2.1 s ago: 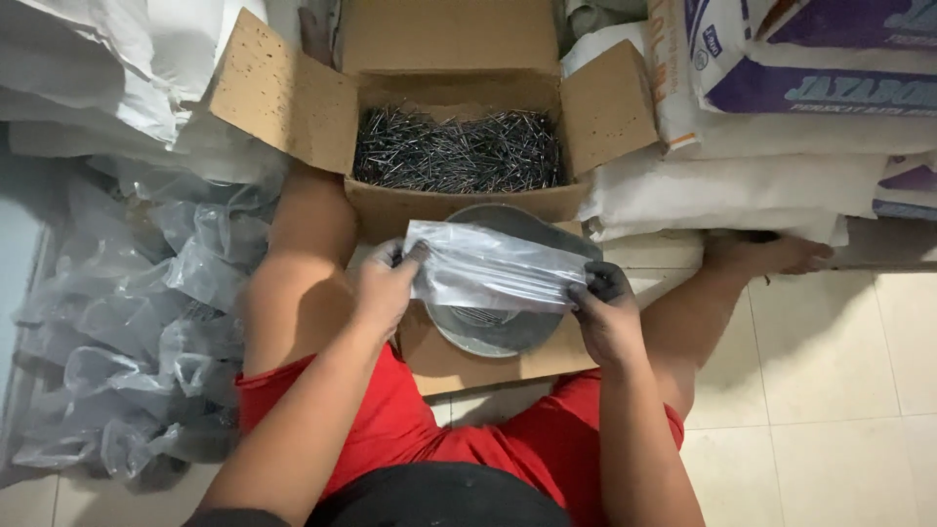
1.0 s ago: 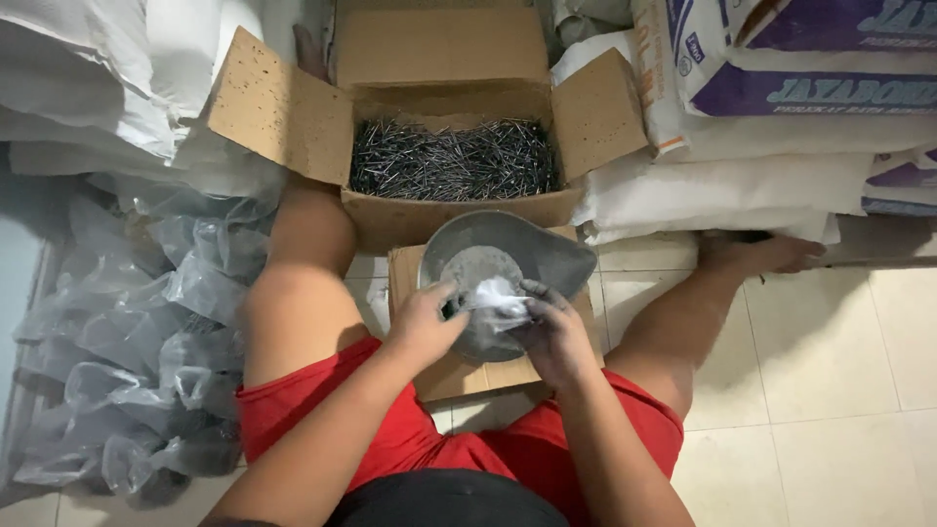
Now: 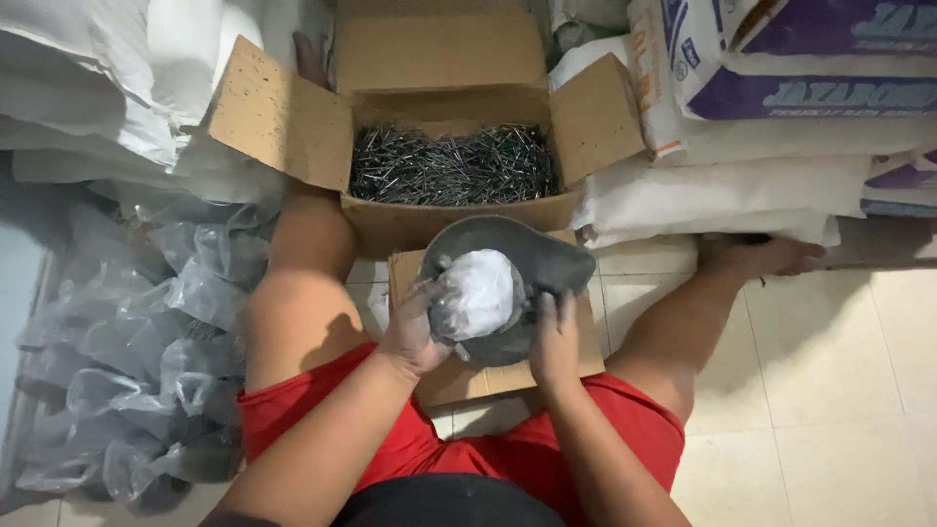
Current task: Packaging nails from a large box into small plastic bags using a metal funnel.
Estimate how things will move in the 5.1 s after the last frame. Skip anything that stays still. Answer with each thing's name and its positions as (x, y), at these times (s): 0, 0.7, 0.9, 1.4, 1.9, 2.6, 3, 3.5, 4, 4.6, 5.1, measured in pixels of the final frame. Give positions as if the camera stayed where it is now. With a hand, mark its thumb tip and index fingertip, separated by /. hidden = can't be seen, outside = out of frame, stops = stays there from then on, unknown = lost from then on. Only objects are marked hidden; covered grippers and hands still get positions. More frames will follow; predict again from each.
small clear plastic bag: (477, 294) (489, 308) (490, 309) (491, 311) (498, 316) (486, 296) (495, 312) (489, 311) (490, 312) (497, 320) (499, 302)
left hand: (457, 272)/(461, 256) (465, 326)/(464, 293) (462, 315)/(470, 280) (469, 319)/(465, 306) (483, 338)/(462, 347) (452, 314)/(449, 323) (463, 320)/(471, 302) (467, 310)/(449, 300) (464, 309)/(456, 336) (467, 324)/(445, 295) (468, 291)/(449, 274)
right hand: (543, 290)/(559, 282) (504, 320)/(523, 326) (520, 316)/(520, 285) (503, 324)/(521, 298) (518, 320)/(528, 344) (514, 312)/(535, 311) (521, 311)/(530, 290) (512, 334)/(505, 329) (524, 318)/(510, 334) (530, 312)/(534, 327) (538, 306)/(542, 320)

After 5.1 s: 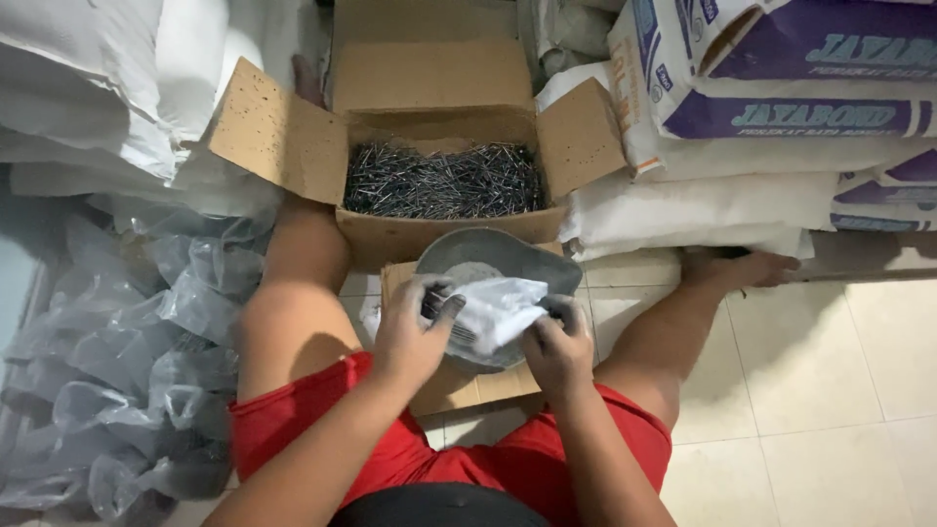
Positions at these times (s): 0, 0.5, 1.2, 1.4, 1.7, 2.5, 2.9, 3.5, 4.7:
small clear plastic bag: (493, 312) (482, 313) (479, 325) (480, 325) (478, 325) (487, 318) (488, 312) stops
left hand: (464, 301)/(445, 285) (460, 313)/(464, 296) (462, 334)/(459, 317) (459, 338)/(458, 320) (455, 323)/(462, 318) (466, 312)/(458, 314) (468, 326)/(465, 309) (463, 316)/(465, 310) (468, 322)/(469, 308)
right hand: (530, 316)/(534, 329) (517, 317)/(516, 304) (497, 332)/(494, 318) (501, 334)/(497, 318) (500, 328)/(486, 323) (513, 318)/(497, 319) (506, 327)/(493, 317) (503, 323)/(500, 305) (513, 325)/(504, 307)

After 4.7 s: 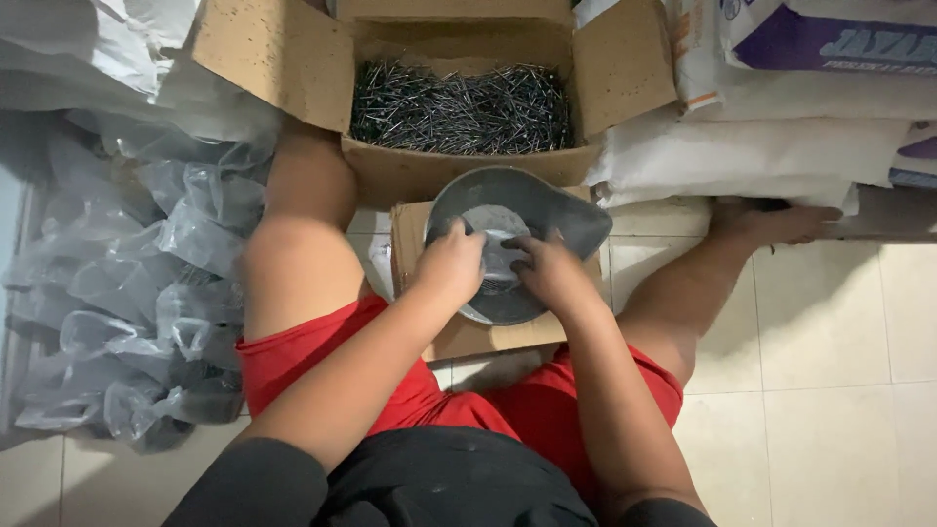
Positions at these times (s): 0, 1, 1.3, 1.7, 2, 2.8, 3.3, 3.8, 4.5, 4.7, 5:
handful of steel nails: hidden hidden hidden hidden hidden hidden (520, 112) (513, 78) (445, 100) (430, 100) (435, 103)
left hand: (473, 263)/(474, 248) (412, 185)/(402, 174) (423, 188)/(413, 180) (426, 185)/(420, 171) (431, 188)/(421, 170) (428, 177)/(419, 176) (426, 170)/(423, 170) (410, 124)/(410, 130) (433, 65)/(445, 96) (404, 55)/(437, 85) (409, 91)/(435, 102)
right hand: (520, 269)/(511, 250) (541, 144)/(543, 136) (497, 191)/(484, 151) (480, 195)/(477, 152) (460, 161)/(472, 139) (480, 162)/(470, 150) (503, 134)/(511, 115) (492, 76)/(501, 86) (449, 112)/(452, 100) (424, 109)/(438, 101) (427, 110)/(437, 107)

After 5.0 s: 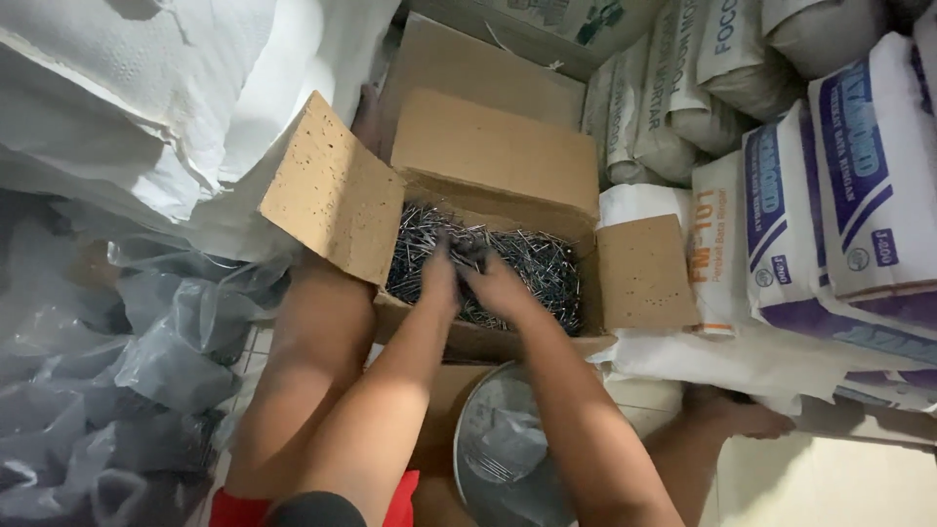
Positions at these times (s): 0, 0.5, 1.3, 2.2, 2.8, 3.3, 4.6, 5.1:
handful of steel nails: (464, 252) (451, 259) (461, 268) (474, 263) (473, 287) (469, 290) (475, 278) (493, 350)
left hand: (439, 232)/(457, 241) (435, 236)/(450, 242) (466, 243)/(480, 250) (452, 239)/(467, 242) (485, 262)/(475, 280) (476, 274)/(480, 276) (477, 245)/(477, 262) (511, 360)/(504, 365)
right hand: (464, 269)/(467, 259) (505, 304)/(501, 295) (462, 271)/(463, 259) (501, 271)/(503, 263) (458, 325)/(485, 228) (456, 312)/(464, 257) (489, 279)/(496, 238) (559, 369)/(534, 357)

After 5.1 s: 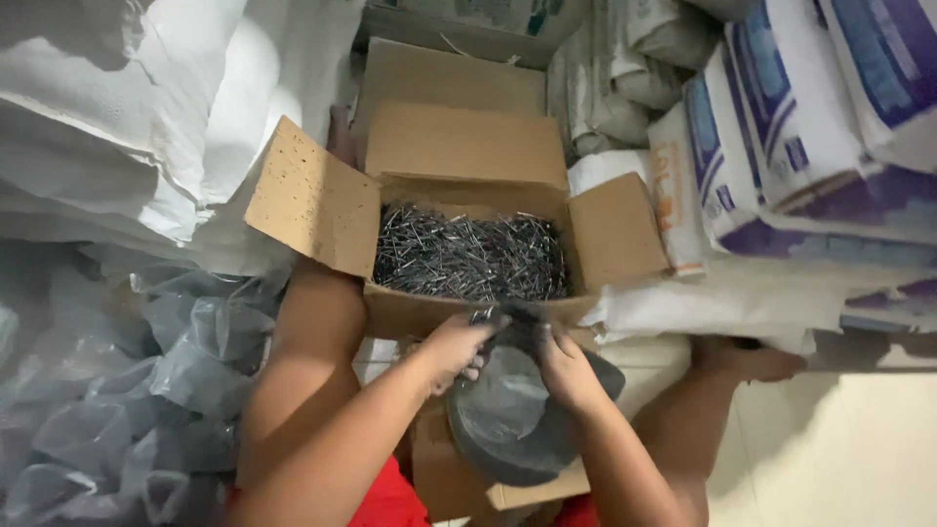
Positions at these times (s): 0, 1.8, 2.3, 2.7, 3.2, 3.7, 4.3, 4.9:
handful of steel nails: (485, 322) outside (432, 370) (411, 354) (408, 353) (415, 356) (415, 373) (521, 431)
small bunch of steel nails: hidden (499, 395) (499, 395) (504, 388) (511, 381) (517, 374) (539, 365) (537, 372)
left hand: (501, 328)/(499, 336) outside (455, 393)/(461, 371) (428, 350)/(414, 336) (425, 350)/(413, 337) (432, 353)/(423, 340) (433, 361)/(434, 383) (537, 437)/(521, 456)
right hand: (544, 326)/(523, 321) (803, 363)/(795, 318) (497, 426)/(498, 370) (505, 390)/(508, 366) (506, 381)/(505, 378) (527, 374)/(521, 365) (538, 353)/(536, 346) (527, 381)/(533, 374)

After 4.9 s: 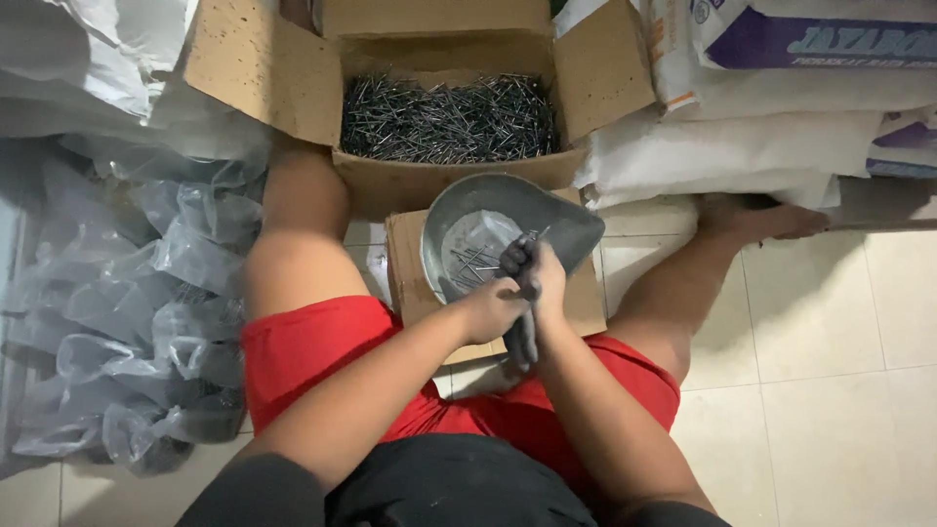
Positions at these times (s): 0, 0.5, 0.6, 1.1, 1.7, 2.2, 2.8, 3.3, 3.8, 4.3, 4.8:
handful of steel nails: (509, 300) (477, 270) (475, 270) (455, 254) (471, 259) (474, 257) (481, 265) (423, 236) (429, 237) (425, 248) (425, 252)
small bunch of steel nails: (527, 244) (538, 225) (537, 222) (516, 241) (489, 249) (481, 249) hidden hidden hidden hidden hidden
left hand: (525, 305)/(510, 324) (508, 276)/(486, 261) (502, 273)/(491, 264) (446, 226)/(462, 229) (480, 245)/(483, 244) (470, 248)/(479, 247) (487, 258)/(491, 258) (416, 210)/(428, 211) (432, 211)/(441, 209) (413, 202)/(430, 219) (411, 203)/(426, 217)
right hand: (520, 259)/(526, 252) (537, 227)/(537, 229) (533, 229)/(532, 230) (517, 248)/(508, 238) (490, 262)/(492, 248) (489, 261)/(494, 252) (521, 257)/(506, 252) (500, 264)/(492, 257) (514, 239)/(504, 236) (501, 250)/(503, 248) (485, 258)/(486, 257)

